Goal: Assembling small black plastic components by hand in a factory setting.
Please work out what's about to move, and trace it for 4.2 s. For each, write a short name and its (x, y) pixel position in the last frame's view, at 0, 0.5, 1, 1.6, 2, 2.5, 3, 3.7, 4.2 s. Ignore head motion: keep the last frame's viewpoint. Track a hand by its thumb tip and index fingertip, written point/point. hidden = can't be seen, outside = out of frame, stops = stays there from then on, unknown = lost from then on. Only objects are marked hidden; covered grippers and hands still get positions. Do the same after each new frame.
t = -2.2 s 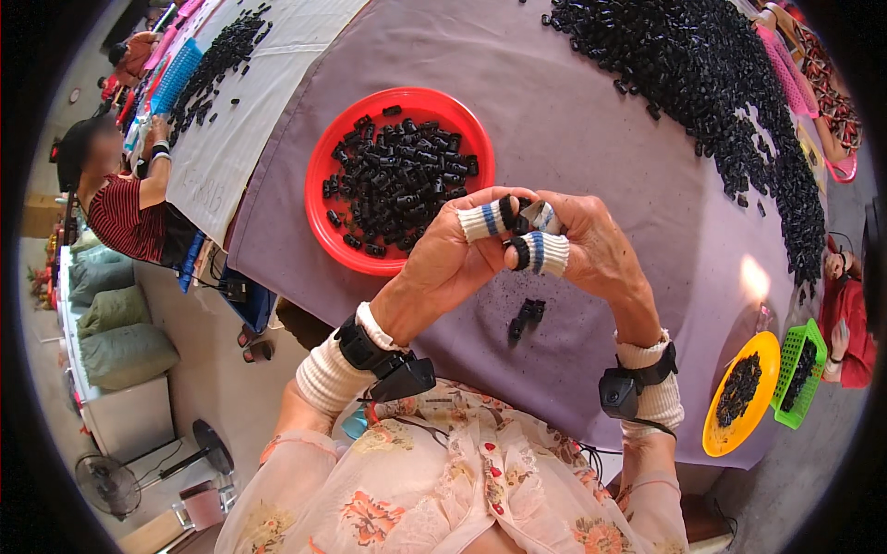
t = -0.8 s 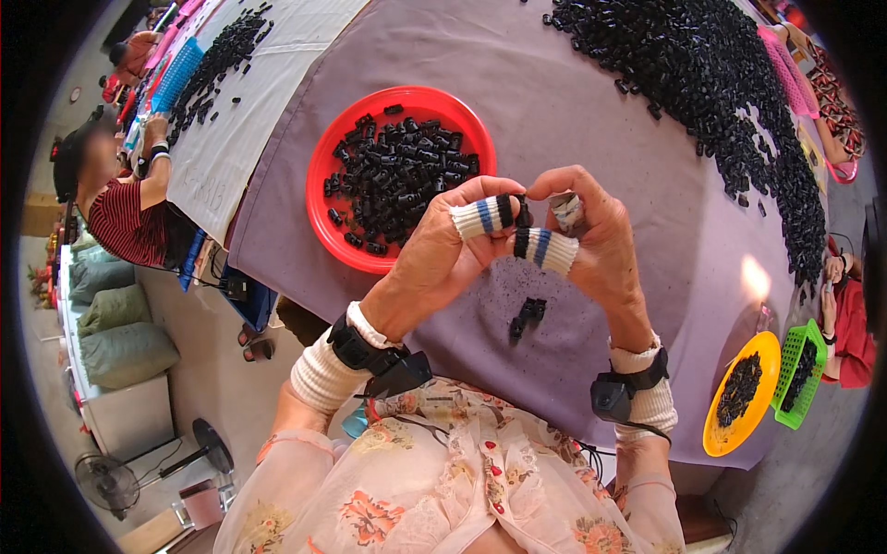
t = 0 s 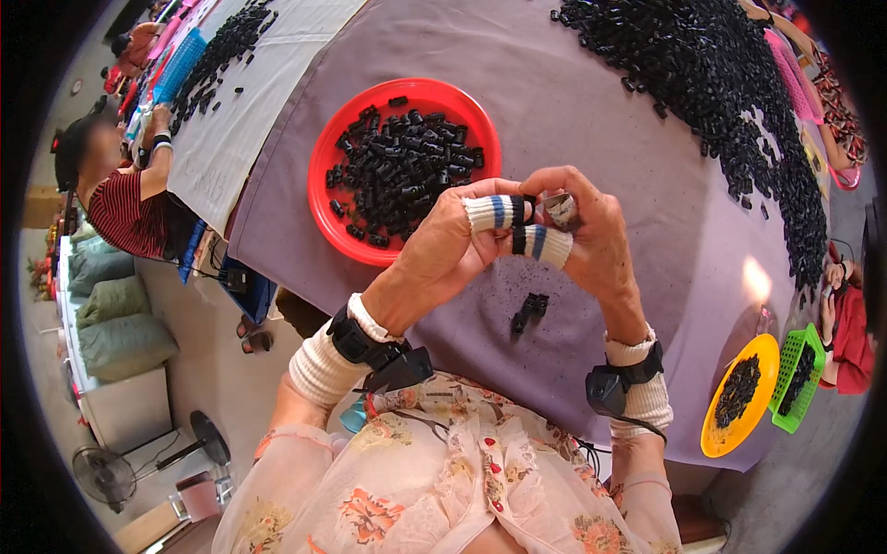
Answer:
small tape-wrapped metal blade: (559, 209) (569, 204) (555, 207) (543, 211) (583, 207) (625, 228) (614, 232) (558, 191) (571, 190)
small black plastic part: (529, 209) (533, 204) (529, 211) (525, 218) (430, 153) hidden hidden hidden hidden
small black plastic part: (541, 303) (541, 303) (541, 303) (541, 303) (541, 303) (540, 268) (537, 224) (519, 189) (523, 196)
left hand: (499, 196)/(520, 184) (503, 194)/(526, 184) (504, 195)/(528, 181) (505, 194)/(527, 191) (414, 157)/(423, 133) (533, 300)/(547, 291) (519, 221)/(532, 200) (491, 178)/(518, 156) (496, 186)/(518, 162)
right hand: (517, 233)/(530, 190) (515, 233)/(539, 189) (514, 241)/(547, 224) (509, 250)/(530, 229) (539, 238)/(565, 232) (589, 237)/(607, 242) (580, 242)/(602, 251) (511, 234)/(548, 218) (517, 233)/(551, 218)

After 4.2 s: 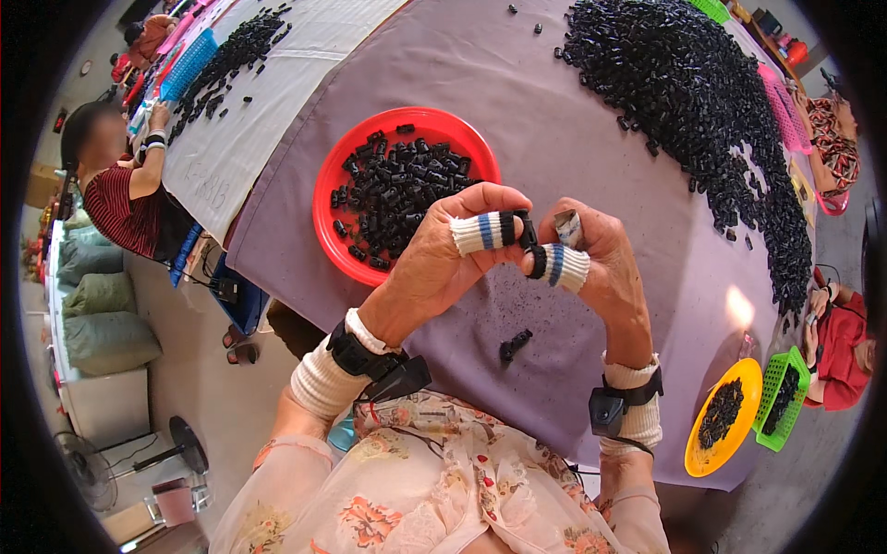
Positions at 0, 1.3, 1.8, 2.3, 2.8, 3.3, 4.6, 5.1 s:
right hand: (517, 264)/(547, 250) (525, 238)/(540, 224) (529, 245)/(541, 227) (531, 245)/(542, 231) (534, 243)/(540, 240) (530, 252)/(536, 239) (526, 232)/(524, 233) (523, 235)/(536, 224)

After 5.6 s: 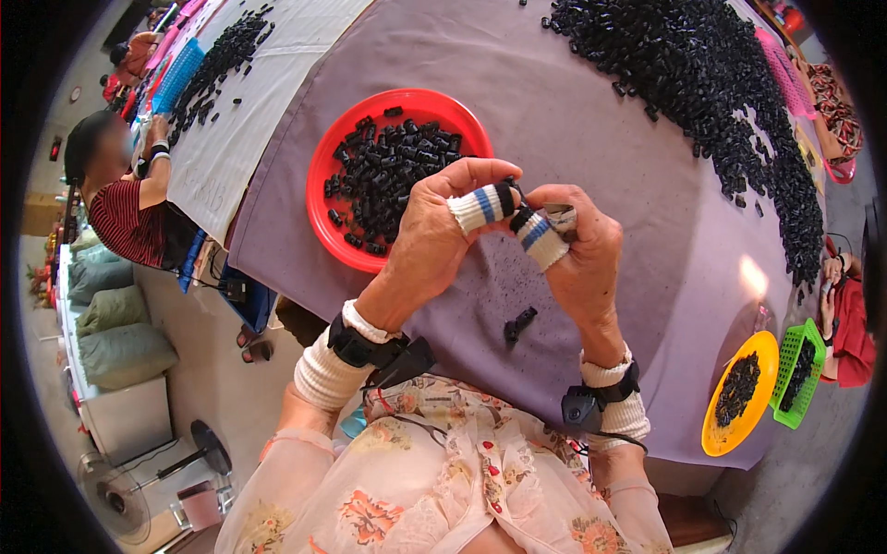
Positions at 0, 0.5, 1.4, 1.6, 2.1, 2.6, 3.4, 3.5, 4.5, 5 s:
small tape-wrapped metal blade: (560, 217) (550, 227) (582, 209) (567, 206) (549, 207) (545, 211) (553, 211) (548, 211) stops
small black plastic part: (517, 194) (515, 205) (519, 199) (524, 206) (525, 216) (524, 221) (526, 217) (525, 221) stops
left hand: (500, 192)/(511, 171) (499, 192)/(511, 178) (489, 186)/(515, 170) (494, 191)/(520, 176) (502, 193)/(528, 183) (500, 195)/(526, 186) stops
right hand: (520, 217)/(535, 199) (515, 227)/(528, 208) (522, 228)/(555, 224) (517, 242)/(552, 229) (506, 252)/(530, 226) (507, 254)/(520, 227) (511, 254)/(538, 233) (510, 258)/(531, 235) (510, 254)/(536, 233) (507, 260)/(528, 234)

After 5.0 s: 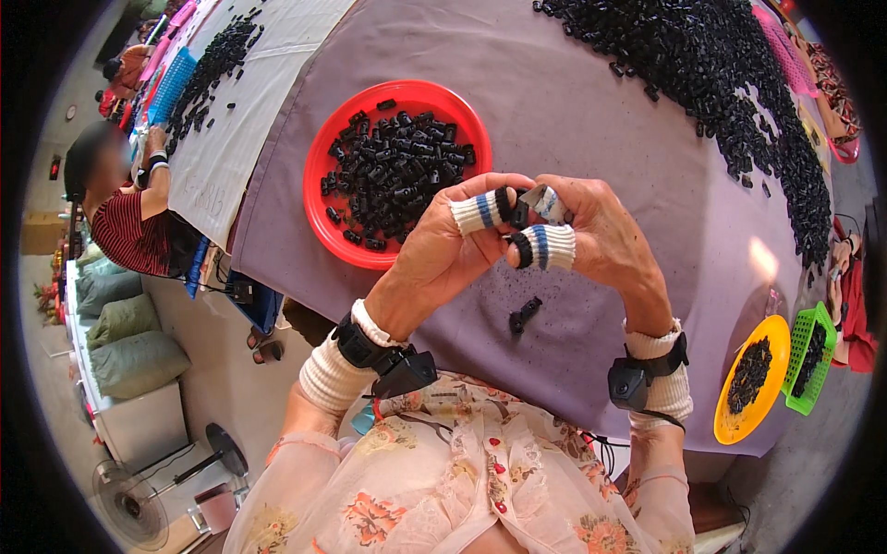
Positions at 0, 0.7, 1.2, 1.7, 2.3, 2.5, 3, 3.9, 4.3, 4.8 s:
small tape-wrapped metal blade: (545, 202) (536, 210) (544, 202) (536, 204) (540, 205) (538, 206) (561, 197) (574, 207) (557, 211) (538, 213)
left hand: (496, 189)/(523, 179) (493, 189)/(520, 181) (491, 183)/(523, 178) (493, 188)/(519, 181) (490, 188)/(518, 180) (491, 189)/(518, 182) (490, 185)/(513, 173) (487, 212)/(520, 196) (489, 205)/(519, 188) (492, 202)/(520, 190)
right hand: (505, 251)/(528, 223) (499, 251)/(524, 227) (508, 247)/(526, 224) (504, 249)/(516, 223) (502, 252)/(523, 226) (502, 251)/(522, 224) (517, 228)/(546, 212) (547, 223)/(540, 198) (520, 245)/(545, 227) (506, 258)/(529, 230)

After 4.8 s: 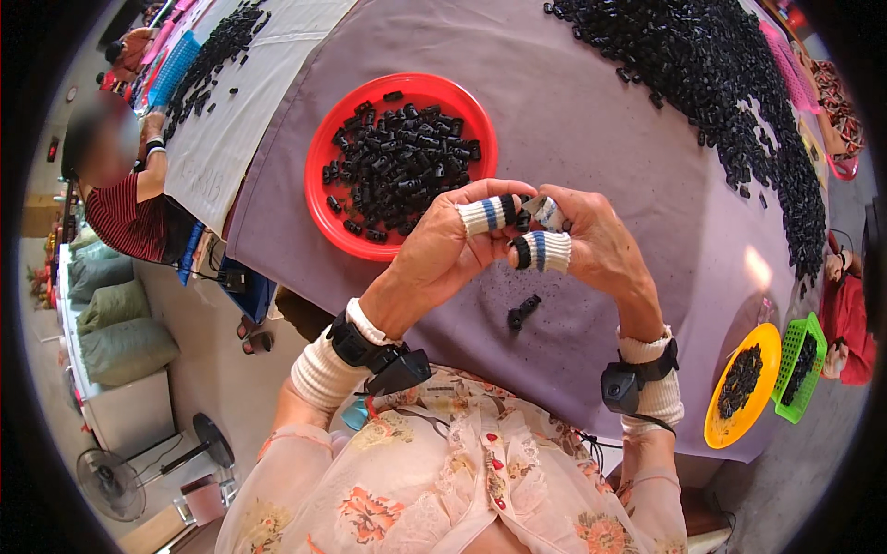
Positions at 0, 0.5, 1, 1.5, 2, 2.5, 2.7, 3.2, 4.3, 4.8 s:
small tape-wrapped metal blade: (543, 211) (544, 218) (557, 210) (537, 210) (559, 220) (543, 295) (553, 290) (569, 279) (569, 161) (583, 161)
small black plastic part: (523, 220) (521, 219) (528, 211) (511, 214) (424, 177) hidden hidden hidden hidden hidden
small black plastic part: (529, 305) (529, 305) (529, 305) (529, 305) (529, 305) (530, 309) (533, 301) (549, 284) (528, 159) (533, 162)
left hand: (499, 197)/(526, 187) (504, 193)/(526, 185) (509, 207)/(522, 187) (480, 203)/(500, 189) (402, 172)/(415, 155) (473, 267)/(492, 261) (491, 283)/(506, 279) (512, 264)/(523, 263) (498, 146)/(531, 135) (502, 149)/(533, 137)
right hand: (510, 254)/(533, 228) (506, 254)/(521, 222) (516, 237)/(544, 219) (499, 235)/(503, 191) (516, 242)/(532, 218) (548, 304)/(540, 289) (548, 301)/(546, 286) (559, 292)/(558, 273) (531, 198)/(559, 182) (537, 190)/(563, 183)

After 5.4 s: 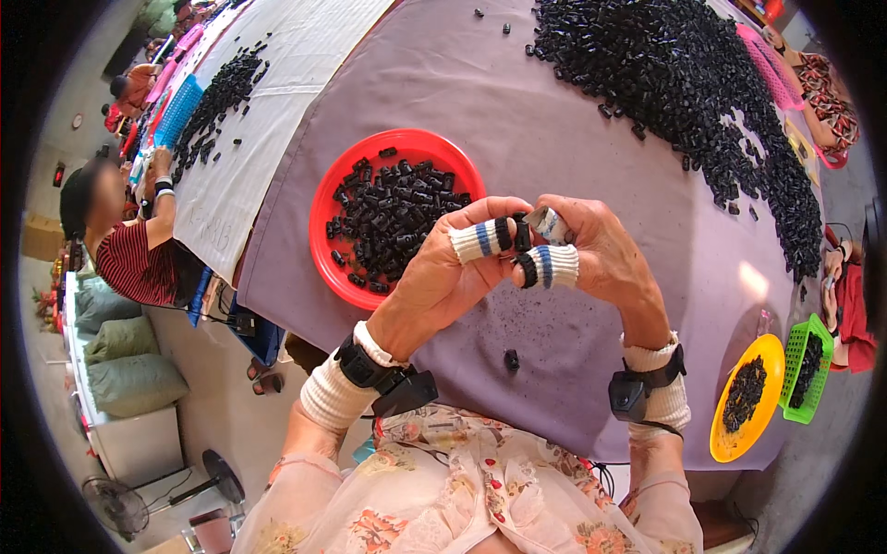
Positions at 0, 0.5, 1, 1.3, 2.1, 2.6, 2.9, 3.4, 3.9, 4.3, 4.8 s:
small tape-wrapped metal blade: (549, 224) (548, 227) (547, 236) (557, 227) (565, 221) (560, 231) (559, 231) (553, 228) (548, 233) (548, 238) (558, 242)
small black plastic part: (523, 235) (527, 239) (528, 244) (534, 240) (533, 235) (535, 237) (531, 234) (532, 238) (533, 245) (534, 250) (542, 252)
left hand: (495, 219)/(521, 203) (503, 220)/(527, 205) (505, 220)/(528, 208) (511, 222)/(534, 209) (505, 219)/(526, 205) (514, 223)/(528, 213) (510, 217)/(529, 214) (505, 217)/(529, 211) (509, 218)/(532, 214) (512, 224)/(533, 219) (516, 226)/(537, 221)
right hand: (515, 269)/(535, 242) (515, 271)/(531, 249) (514, 271)/(530, 255) (523, 272)/(546, 249) (526, 261)/(552, 245) (526, 260)/(546, 245) (527, 258)/(547, 244) (521, 264)/(549, 246) (518, 276)/(536, 250) (516, 278)/(532, 254) (524, 285)/(535, 261)

